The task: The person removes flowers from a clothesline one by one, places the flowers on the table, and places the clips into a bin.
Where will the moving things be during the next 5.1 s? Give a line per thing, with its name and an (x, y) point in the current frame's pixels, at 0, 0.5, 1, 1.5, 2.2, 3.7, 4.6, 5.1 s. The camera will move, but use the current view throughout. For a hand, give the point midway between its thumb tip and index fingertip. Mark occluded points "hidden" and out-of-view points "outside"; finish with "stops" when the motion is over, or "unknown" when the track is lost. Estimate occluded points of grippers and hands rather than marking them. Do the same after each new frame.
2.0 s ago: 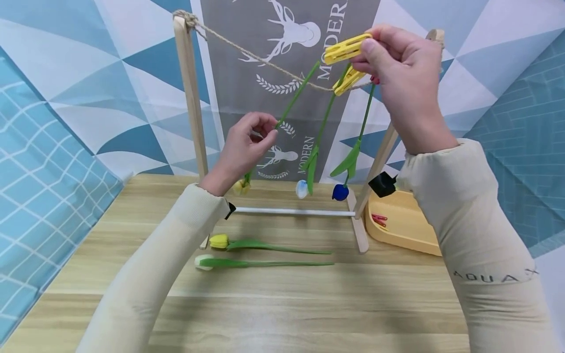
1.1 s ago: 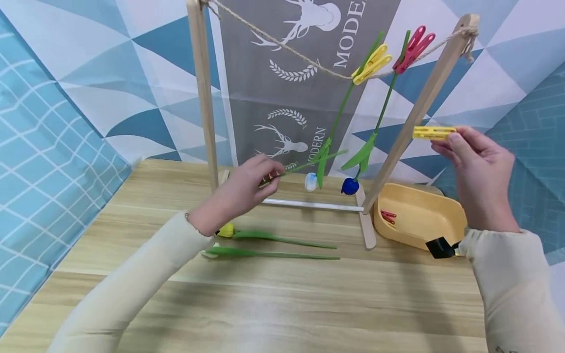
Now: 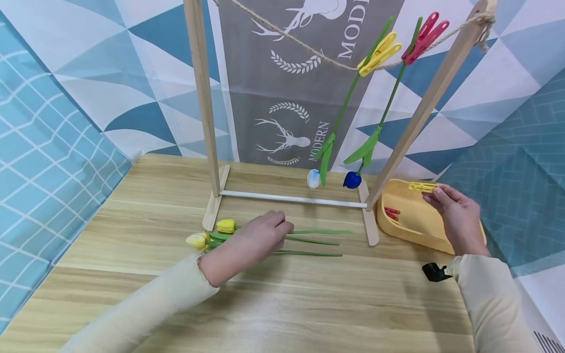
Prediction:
pale yellow tulip: (265, 236) (263, 251) (267, 258) (265, 262) stops
yellow clothespin: (424, 187) (414, 196) (408, 197) (396, 201) stops
left hand: (281, 236) (282, 251) (283, 261) (281, 265) (279, 270) (282, 268) stops
right hand: (431, 185) (419, 194) (412, 195) (404, 198) (399, 202) (398, 207) (398, 207) (407, 198)

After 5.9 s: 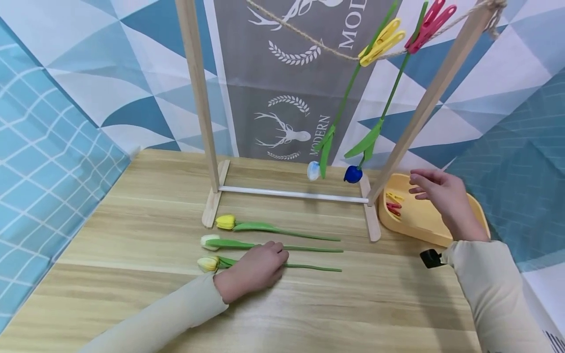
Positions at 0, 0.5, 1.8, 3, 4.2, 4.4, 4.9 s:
light blue tulip: (342, 106) (342, 106) (342, 106) (339, 108) (311, 114) (303, 131) (291, 179)
yellow clothespin: (381, 43) (381, 43) (381, 43) (379, 47) (409, 35) (415, 41) (431, 93)
left hand: (277, 267) (274, 231) (335, 98) (346, 89) (314, 111) (313, 124) (310, 178)
right hand: (410, 173) (403, 148) (395, 30) (392, 31) (431, 18) (440, 25) (448, 87)

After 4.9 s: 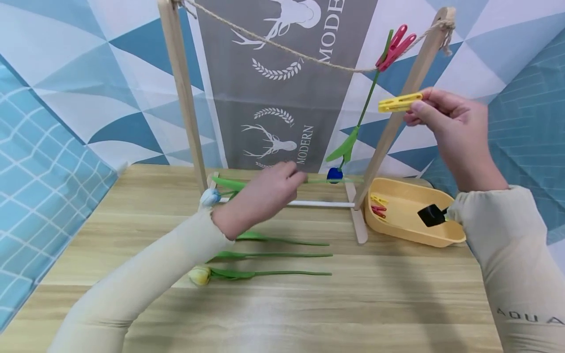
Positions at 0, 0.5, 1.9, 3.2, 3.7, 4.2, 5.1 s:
light blue tulip: (278, 186) (263, 221) (252, 278) (255, 298) (254, 299) (254, 300) (254, 305)
yellow clothespin: (400, 103) (400, 147) (401, 198) (395, 207) stops
left hand: (294, 183) (276, 223) (276, 277) (277, 305) (274, 307) (274, 308) (265, 308)
right hand: (411, 98) (408, 145) (406, 198) (402, 203) (400, 212) (400, 214) (404, 196)

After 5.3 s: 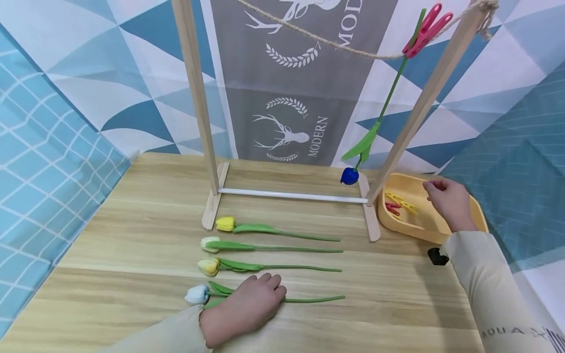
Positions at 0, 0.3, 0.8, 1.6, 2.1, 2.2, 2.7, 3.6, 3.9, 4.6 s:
light blue tulip: (262, 299) (265, 313) stops
left hand: (272, 304) (276, 287) (284, 214) (347, 107) (381, 83) (383, 84) (389, 83) (394, 78) (392, 78) unknown
right hand: (423, 183) (428, 162) (434, 115) (458, 13) (437, 10) (435, 10) (435, 17) stops

